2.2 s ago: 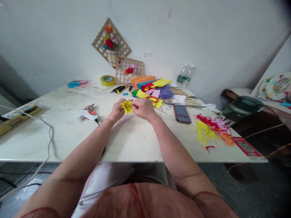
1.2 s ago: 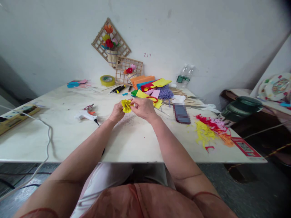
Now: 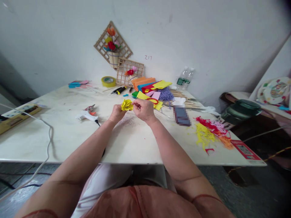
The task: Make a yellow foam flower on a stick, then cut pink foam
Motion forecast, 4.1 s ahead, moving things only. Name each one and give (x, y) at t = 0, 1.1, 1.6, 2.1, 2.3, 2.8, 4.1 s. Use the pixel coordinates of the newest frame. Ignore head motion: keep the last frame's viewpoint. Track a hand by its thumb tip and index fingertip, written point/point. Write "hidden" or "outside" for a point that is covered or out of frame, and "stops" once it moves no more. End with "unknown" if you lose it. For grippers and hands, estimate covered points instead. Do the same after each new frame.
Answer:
right hand: (135, 106)/(132, 104) (131, 108)/(130, 105) (131, 107)/(129, 108) (130, 107)/(130, 110) (129, 107)/(131, 110) (126, 110)/(129, 112) (126, 108)/(127, 112)

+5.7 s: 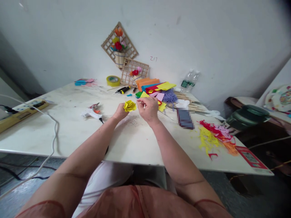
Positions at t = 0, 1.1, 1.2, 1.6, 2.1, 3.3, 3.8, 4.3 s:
short thin wooden stick: (141, 104) (138, 108) (138, 108) (137, 109) (139, 108) hidden (143, 103) (140, 106)
right hand: (138, 102)/(137, 102) (135, 106)/(132, 105) (135, 107)/(132, 105) (134, 109)/(132, 108) (137, 107)/(135, 109) (135, 109)/(133, 113) (139, 102)/(136, 103) (135, 105)/(134, 105)

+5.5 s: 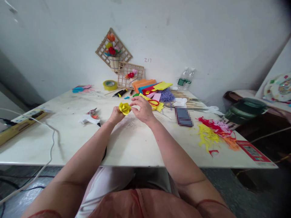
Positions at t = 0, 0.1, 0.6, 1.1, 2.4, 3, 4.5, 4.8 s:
yellow foam flower on a stick: (125, 108) (124, 109) (125, 109) (127, 110) (128, 110) (128, 110) (122, 106) (119, 106)
left hand: (131, 111)/(128, 111) (130, 111)/(127, 111) (128, 112)/(127, 114) (128, 113)/(127, 116) (127, 111)/(128, 109) (127, 112)/(128, 109) (127, 108)/(127, 108) (126, 104)/(127, 101)
right hand: (133, 107)/(130, 107) (132, 109)/(129, 108) (129, 111)/(127, 111) (130, 111)/(129, 112) (131, 110)/(128, 112) (131, 110)/(129, 113) (136, 107)/(133, 104) (133, 113)/(129, 109)

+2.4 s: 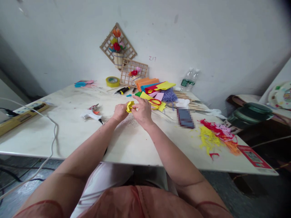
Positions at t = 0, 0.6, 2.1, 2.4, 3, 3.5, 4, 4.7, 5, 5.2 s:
yellow foam flower on a stick: (130, 107) (130, 107) (124, 103) (122, 103) (126, 105) (126, 106) (130, 106) (127, 100) (129, 100) (130, 101)
short thin wooden stick: hidden hidden (139, 105) (133, 109) hidden hidden (138, 110) (136, 111) (139, 109) (141, 106)
left hand: (129, 109)/(130, 107) (129, 109)/(130, 107) (130, 106)/(129, 105) (129, 101)/(130, 98) (136, 103)/(138, 104) (139, 109)/(138, 105) (135, 107)/(133, 107) (127, 104)/(126, 108) (129, 103)/(126, 108) (131, 104)/(127, 108)
right hand: (133, 108)/(131, 110) (133, 107)/(131, 111) (139, 105)/(135, 102) (135, 111)/(131, 107) (130, 114)/(128, 112) (138, 110)/(136, 110) (138, 110)/(137, 106) (132, 108)/(133, 110) (133, 105)/(134, 110) (137, 101)/(137, 108)

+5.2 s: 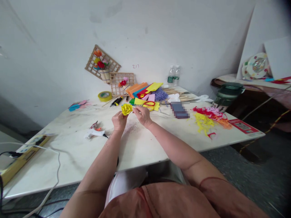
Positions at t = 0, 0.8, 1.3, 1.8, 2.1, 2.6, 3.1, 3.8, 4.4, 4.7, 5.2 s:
yellow foam flower on a stick: (127, 110) (123, 105) (120, 104) (126, 104) (129, 112) (133, 113) (129, 109) (123, 106) (117, 104) stops
left hand: (128, 112)/(126, 117) (129, 111)/(127, 116) (129, 111)/(127, 114) (133, 113)/(131, 113) (131, 115)/(131, 117) (132, 115)/(132, 118) (129, 114)/(128, 116) (127, 112)/(125, 115) (128, 110)/(124, 114) (129, 111)/(125, 114) (131, 114)/(130, 116)
right hand: (133, 108)/(134, 114) (136, 105)/(135, 110) (129, 120)/(129, 120) (131, 119)/(131, 121) (133, 114)/(132, 115) (135, 116)/(135, 117) (134, 116)/(136, 116) (134, 116)/(136, 119) (128, 119)/(129, 119) (130, 119)/(129, 120) (130, 118)/(131, 121)

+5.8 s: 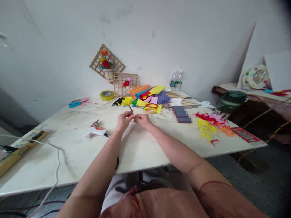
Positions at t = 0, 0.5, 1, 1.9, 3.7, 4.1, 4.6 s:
yellow foam flower on a stick: (127, 102) (133, 100) (123, 105) (111, 112) hidden (103, 121) (125, 110)
white hot glue gun: (97, 132) (97, 132) (97, 132) (97, 132) (127, 118) (139, 102) (141, 108)
left hand: (136, 114)/(134, 115) (147, 118)/(148, 119) (137, 115)/(138, 115) (129, 116)/(131, 116) unknown

